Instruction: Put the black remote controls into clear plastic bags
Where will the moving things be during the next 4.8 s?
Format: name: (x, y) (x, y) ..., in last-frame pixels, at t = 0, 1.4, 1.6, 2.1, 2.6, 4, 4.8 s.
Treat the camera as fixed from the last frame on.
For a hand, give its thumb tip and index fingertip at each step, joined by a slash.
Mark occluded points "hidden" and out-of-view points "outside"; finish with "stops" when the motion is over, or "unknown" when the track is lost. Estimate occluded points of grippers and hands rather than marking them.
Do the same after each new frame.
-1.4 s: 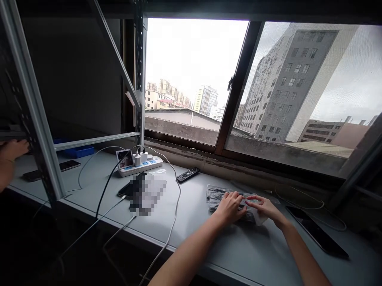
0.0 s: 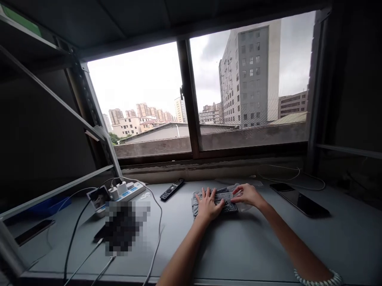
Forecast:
black remote control: (172, 190) (172, 190) (172, 190) (172, 190) (179, 187) (200, 163) (234, 174)
clear plastic bag: (230, 197) (237, 189) (240, 173) (209, 192) (212, 200) (225, 221) (222, 220)
left hand: (224, 200)/(216, 190) (225, 199)/(218, 191) (224, 199)/(219, 191) (189, 192)/(180, 184) (182, 195)/(175, 192) (197, 182)/(192, 164) (201, 185)/(200, 178)
right hand: (231, 201)/(234, 196) (246, 190)/(249, 193) (250, 180)/(251, 182) (225, 191)/(226, 193) (228, 187)/(232, 195) (229, 177)/(229, 184) (243, 171)/(237, 175)

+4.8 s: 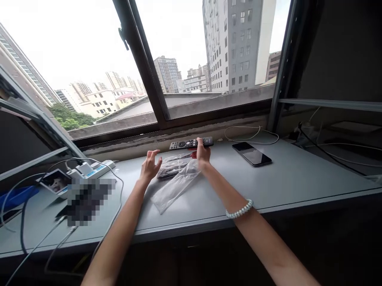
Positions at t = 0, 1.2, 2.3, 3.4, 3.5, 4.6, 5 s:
black remote control: (191, 143) (201, 144) (185, 159) (177, 152) (179, 149) (178, 152) (161, 148)
clear plastic bag: (176, 186) (188, 185) (193, 191) (175, 171) (171, 164) (171, 167) (151, 172)
left hand: (161, 157)/(160, 151) (161, 164)/(164, 161) (195, 187)/(198, 180) (172, 166)/(177, 167) (159, 160)/(165, 159) (165, 166)/(168, 153) (171, 165)/(174, 157)
right hand: (198, 139)/(194, 144) (199, 145)/(202, 137) (181, 162)/(182, 155) (181, 160)/(171, 154) (183, 158)/(173, 152) (184, 161)/(173, 156) (169, 157)/(161, 161)

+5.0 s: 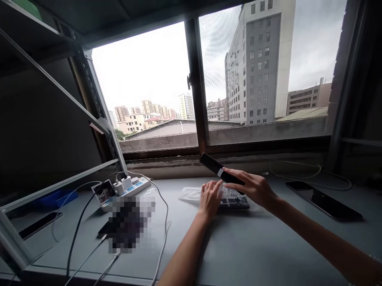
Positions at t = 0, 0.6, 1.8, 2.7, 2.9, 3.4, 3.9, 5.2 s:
black remote control: (221, 172) (242, 173) (256, 180) (256, 188) (252, 190) (242, 200) (243, 200) (234, 203)
clear plastic bag: (197, 195) (196, 195) (198, 204) (198, 208) (198, 210) (202, 202) (205, 204) (237, 202)
left hand: (219, 191)/(223, 182) (214, 191)/(220, 193) (225, 195)/(226, 189) (240, 208)/(232, 198) (244, 211)/(234, 199) (239, 203)/(236, 194) (249, 204)/(239, 192) (249, 208)/(244, 191)
right hand: (234, 183)/(224, 186) (255, 178)/(244, 182) (266, 170)/(266, 168) (263, 176)/(263, 174) (259, 179)/(258, 179) (244, 199)/(239, 194) (244, 200)/(235, 192) (253, 203)/(245, 194)

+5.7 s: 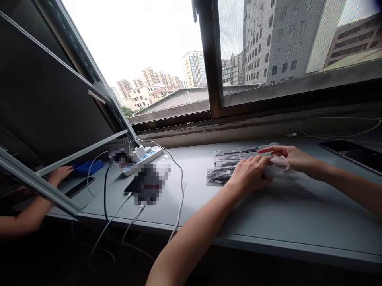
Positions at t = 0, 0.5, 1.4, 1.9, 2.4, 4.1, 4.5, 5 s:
black remote control: (234, 172) (235, 175) (245, 172) (245, 172) (245, 172) (243, 173) (233, 165) (216, 164)
clear plastic bag: (240, 172) (242, 173) (254, 172) (254, 172) (254, 172) (252, 173) (241, 164) (220, 160)
pile of bagged black remotes: (236, 158) (236, 158) (236, 158) (236, 158) (236, 158) (241, 158) (231, 152) (205, 154)
left hand: (271, 177)/(271, 159) (272, 176)/(267, 175) (273, 166)/(257, 150) (260, 155)/(250, 149) (221, 153)/(214, 151) (263, 179)/(248, 151) (258, 167)/(234, 148) (234, 157)/(209, 149)
right hand: (265, 163)/(258, 155) (289, 132)/(287, 130) (277, 141)/(269, 142) (276, 144)/(270, 142) (282, 157)/(281, 156) (281, 161)/(276, 158) stops

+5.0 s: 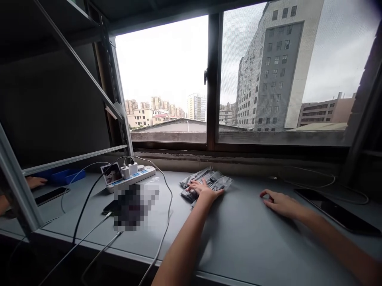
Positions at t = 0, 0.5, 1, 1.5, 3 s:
black remote control: (208, 195) (208, 194) (206, 187) (204, 186) (209, 198)
clear plastic bag: (212, 191) (212, 192) (210, 185) (208, 184) (214, 198)
pile of bagged black remotes: (198, 182) (196, 181) (193, 179) (191, 179) (184, 182)
left hand: (225, 191)/(203, 179) (223, 191)/(203, 179) (222, 188)/(203, 173) (217, 187)/(196, 175) (241, 194)/(237, 191)
right hand: (265, 200)/(262, 200) (265, 201)/(262, 200) (264, 201)/(261, 200) (265, 203)/(263, 201) (259, 198)/(253, 198)

